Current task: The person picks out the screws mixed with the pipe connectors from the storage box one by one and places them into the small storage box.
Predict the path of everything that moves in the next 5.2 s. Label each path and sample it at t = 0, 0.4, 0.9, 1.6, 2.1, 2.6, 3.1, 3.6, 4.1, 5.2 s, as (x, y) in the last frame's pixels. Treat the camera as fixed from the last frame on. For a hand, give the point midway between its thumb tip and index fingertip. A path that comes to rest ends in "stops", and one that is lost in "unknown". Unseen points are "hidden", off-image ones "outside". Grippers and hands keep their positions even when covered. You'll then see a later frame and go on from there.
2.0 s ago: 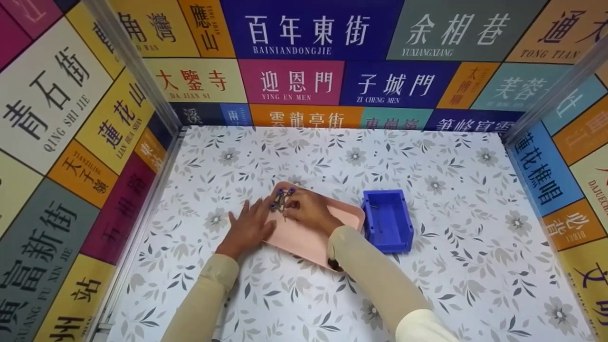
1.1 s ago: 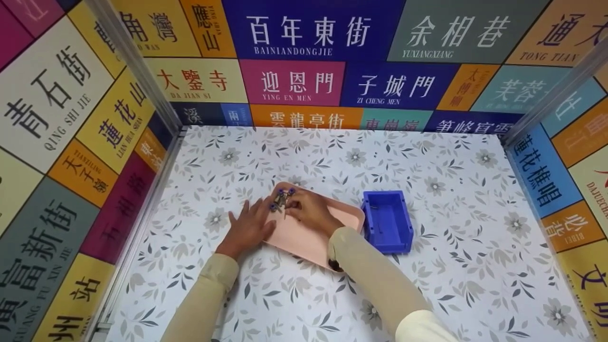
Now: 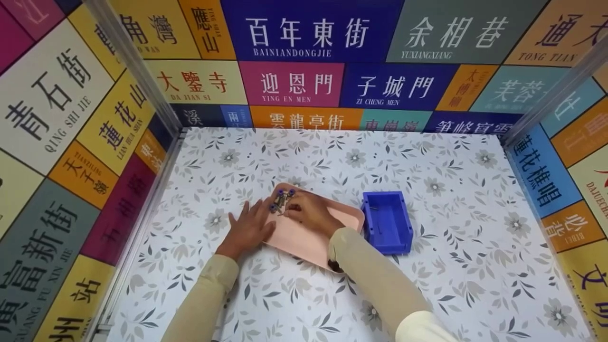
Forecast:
small metal screw: (282, 215) (281, 215) (282, 213) (288, 203) (296, 196) (311, 186) (340, 178) (363, 178) (382, 185) (389, 193)
right hand: (290, 208) (290, 209) (291, 207) (298, 199) (306, 192) (322, 183) (350, 176) (376, 177) (392, 182) (399, 190)

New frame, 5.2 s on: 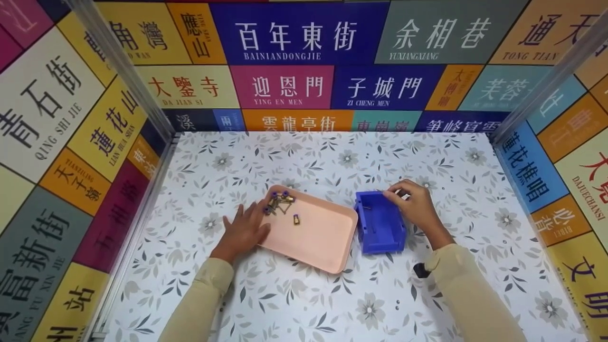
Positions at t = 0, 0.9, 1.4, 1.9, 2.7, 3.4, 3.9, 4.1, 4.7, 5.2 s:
right hand: (391, 189) (388, 188) (367, 184) (331, 178) (298, 188) (286, 193) (284, 200) stops

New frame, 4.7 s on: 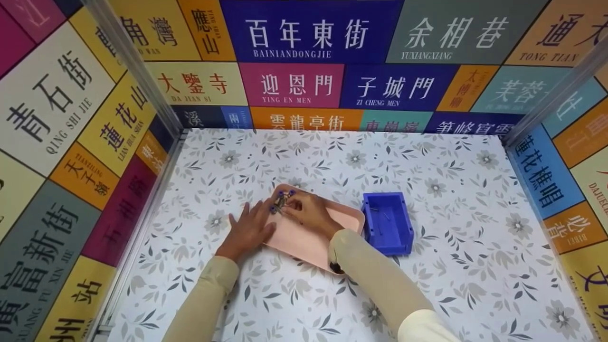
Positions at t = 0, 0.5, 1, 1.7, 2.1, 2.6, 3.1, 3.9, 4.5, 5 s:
small metal screw: (284, 213) (284, 212) (284, 211) (284, 210) (285, 204) (288, 199) (296, 192) (328, 183) (360, 182) (380, 186)
right hand: (290, 203) (289, 204) (290, 205) (292, 204) (293, 201) (297, 196) (307, 190) (337, 182) (369, 181) (387, 184)

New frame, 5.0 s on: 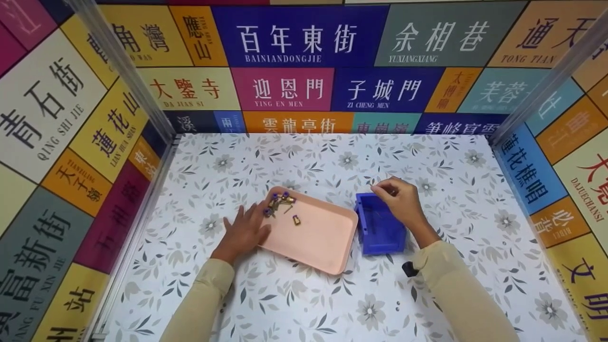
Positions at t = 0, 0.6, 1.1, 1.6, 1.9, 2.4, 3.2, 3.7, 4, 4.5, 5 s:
small metal screw: (371, 185) (381, 191) (380, 193) hidden hidden hidden hidden hidden hidden hidden hidden
right hand: (379, 184) (389, 188) (389, 190) (387, 190) (378, 187) (353, 181) (311, 184) (300, 188) (294, 191) (291, 195) (290, 200)

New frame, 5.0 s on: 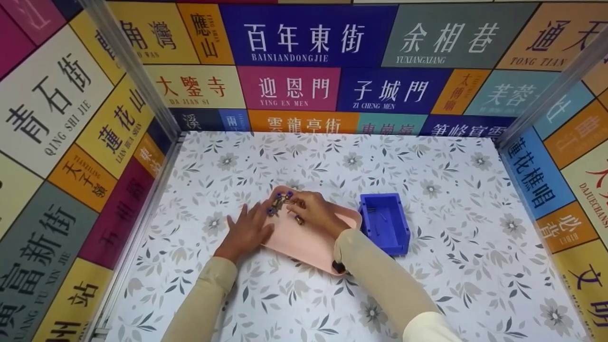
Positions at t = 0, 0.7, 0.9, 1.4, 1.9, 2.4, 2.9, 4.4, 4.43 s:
small metal screw: (291, 211) (289, 212) (289, 213) (288, 213) (288, 212) (288, 209) (290, 200) (340, 183) (342, 183)
right hand: (294, 200) (295, 204) (295, 205) (295, 207) (295, 208) (295, 204) (302, 196) (348, 179) (350, 179)

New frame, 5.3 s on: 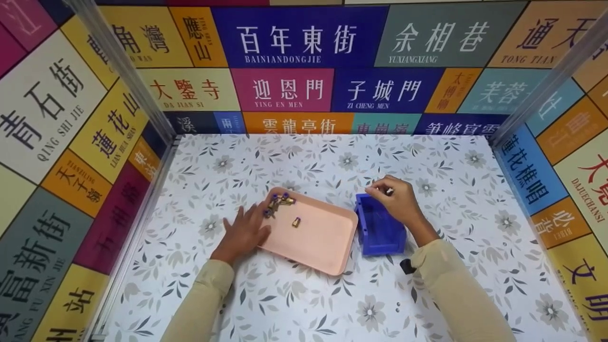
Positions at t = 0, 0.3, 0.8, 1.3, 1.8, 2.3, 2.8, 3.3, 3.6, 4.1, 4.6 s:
small metal screw: (366, 188) (373, 192) (379, 198) hidden hidden hidden hidden hidden hidden hidden hidden
right hand: (375, 186) (381, 190) (387, 194) (388, 195) (388, 195) (383, 193) (364, 188) (339, 180) (326, 180) (308, 185) (296, 188)

